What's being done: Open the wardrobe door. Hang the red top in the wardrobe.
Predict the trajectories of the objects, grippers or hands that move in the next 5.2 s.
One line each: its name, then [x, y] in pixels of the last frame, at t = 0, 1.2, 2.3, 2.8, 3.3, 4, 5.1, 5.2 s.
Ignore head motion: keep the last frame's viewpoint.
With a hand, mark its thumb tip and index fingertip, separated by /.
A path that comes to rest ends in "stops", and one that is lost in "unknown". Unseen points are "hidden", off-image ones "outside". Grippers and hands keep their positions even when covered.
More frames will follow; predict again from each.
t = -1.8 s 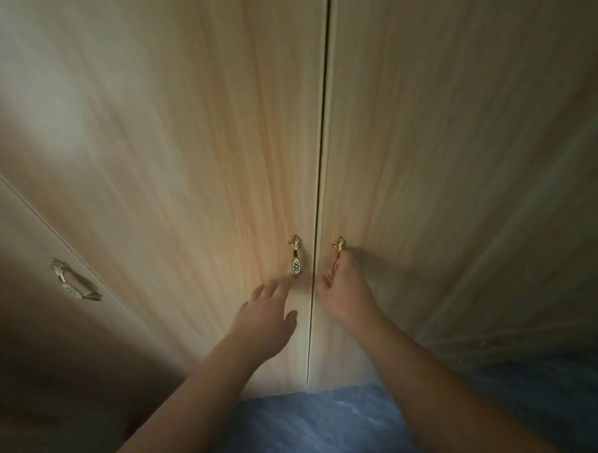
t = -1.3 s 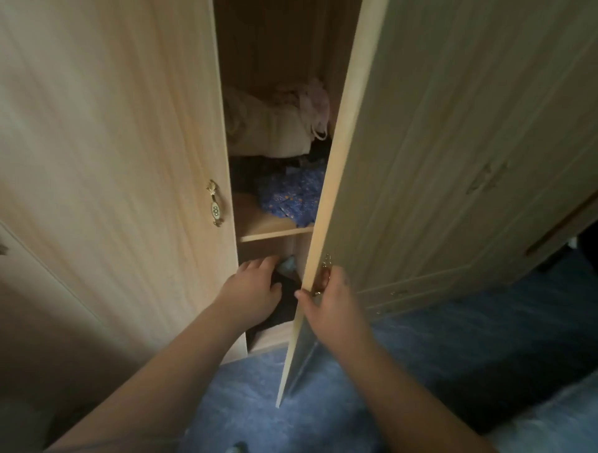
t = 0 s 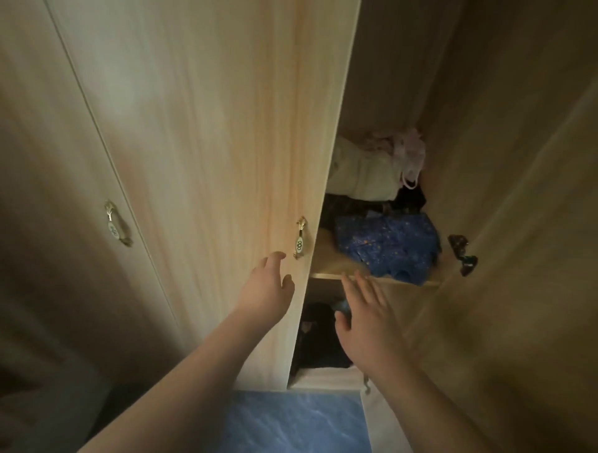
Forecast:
light wooden wardrobe door: [220, 168] [63, 210] hidden hidden hidden hidden hidden hidden
left hand: [290, 273]/[284, 253] outside/[69, 419] unknown
right hand: [337, 308]/[346, 270] outside/[208, 436] unknown

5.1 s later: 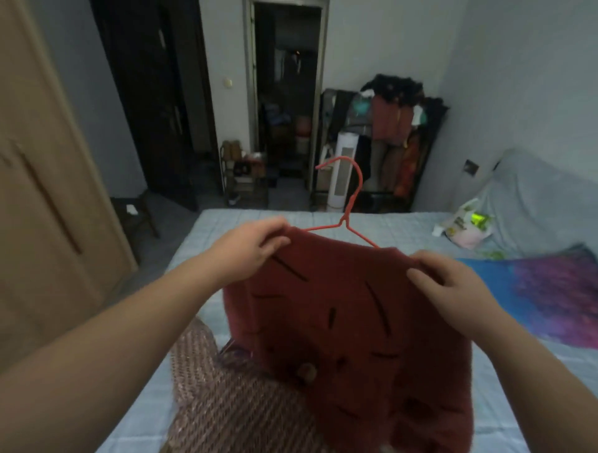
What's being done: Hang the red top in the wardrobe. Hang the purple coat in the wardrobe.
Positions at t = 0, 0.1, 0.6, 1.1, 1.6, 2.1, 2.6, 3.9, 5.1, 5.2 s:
red top with black dashes on a hanger: [350, 336] [323, 323] outside hidden hidden hidden hidden hidden hidden hidden
left hand: [286, 240]/[289, 235] [259, 224]/[259, 217] unknown
right hand: [406, 273]/[397, 265] [379, 254]/[371, 251] outside unknown

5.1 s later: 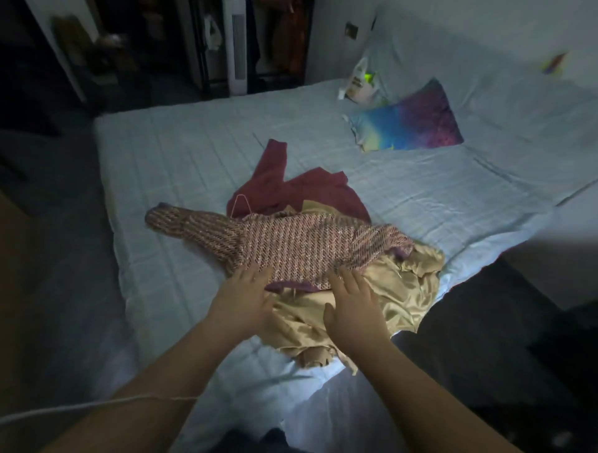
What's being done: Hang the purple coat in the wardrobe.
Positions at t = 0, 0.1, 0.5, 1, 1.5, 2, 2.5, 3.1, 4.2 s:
purple tweed coat on a hanger: [299, 248] [299, 248] [299, 248] [300, 239] [303, 238] [302, 236] [301, 206] [340, 124] [292, 34]
left hand: [271, 292]/[269, 263] [271, 283]/[268, 257] [277, 286]/[274, 279] [273, 282]/[274, 279] [274, 268]/[271, 265] [259, 270]/[262, 269] [262, 199]/[267, 181] [315, 24]/outside outside
right hand: [330, 302]/[331, 267] [333, 291]/[333, 260] [333, 295]/[325, 277] [317, 281]/[306, 272] [311, 278]/[305, 271] [314, 271]/[307, 267] [330, 194]/[321, 185] outside outside

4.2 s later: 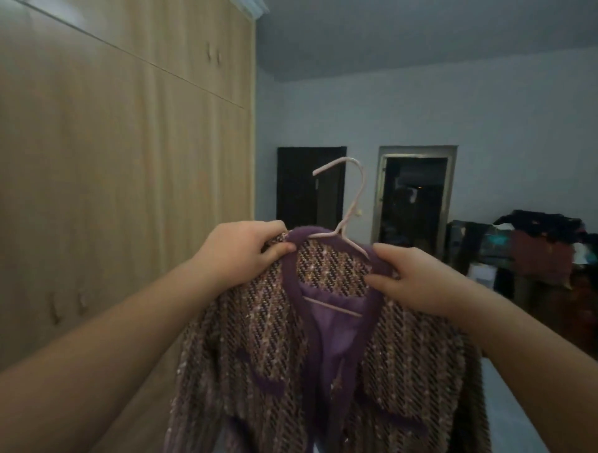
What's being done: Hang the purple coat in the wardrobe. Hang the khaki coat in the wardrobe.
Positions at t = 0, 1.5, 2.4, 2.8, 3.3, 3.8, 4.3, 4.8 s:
purple tweed coat on a hanger: [332, 364] hidden outside outside outside outside outside hidden

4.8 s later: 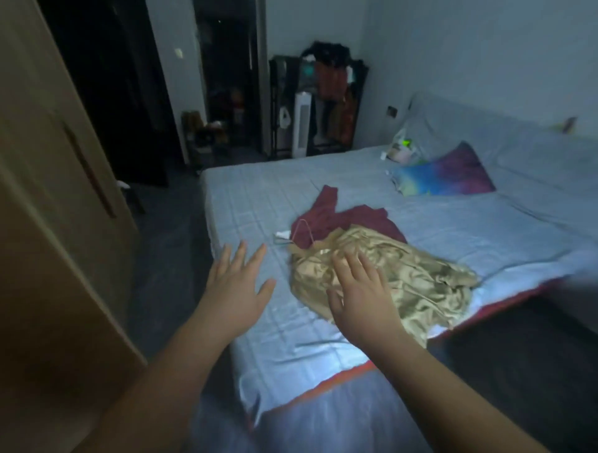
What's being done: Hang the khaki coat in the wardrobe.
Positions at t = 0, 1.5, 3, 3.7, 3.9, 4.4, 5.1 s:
khaki satin-lined coat on a hanger: [392, 276] [392, 276] [334, 277] [357, 271] [372, 277] [387, 284] [387, 288]
left hand: [272, 277]/[261, 241] [330, 234]/[321, 231] [285, 250]/[286, 251] [307, 229]/[311, 220] [321, 240]/[330, 228] [356, 289]/[354, 286] [369, 314]/[369, 304]
right hand: [330, 290]/[335, 256] [352, 227]/[347, 222] [311, 238]/[309, 234] [352, 230]/[345, 226] [367, 240]/[358, 233] [403, 290]/[395, 284] [397, 278]/[390, 289]

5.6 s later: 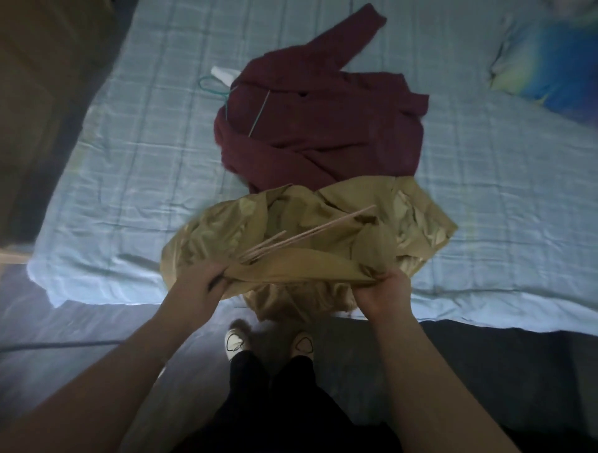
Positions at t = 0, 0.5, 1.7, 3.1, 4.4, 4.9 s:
khaki satin-lined coat on a hanger: [308, 243] [312, 246] [80, 51] hidden hidden hidden
left hand: [224, 279]/[236, 273] [241, 251]/[256, 246] unknown
right hand: [358, 275]/[361, 275] [407, 264]/[400, 264] unknown

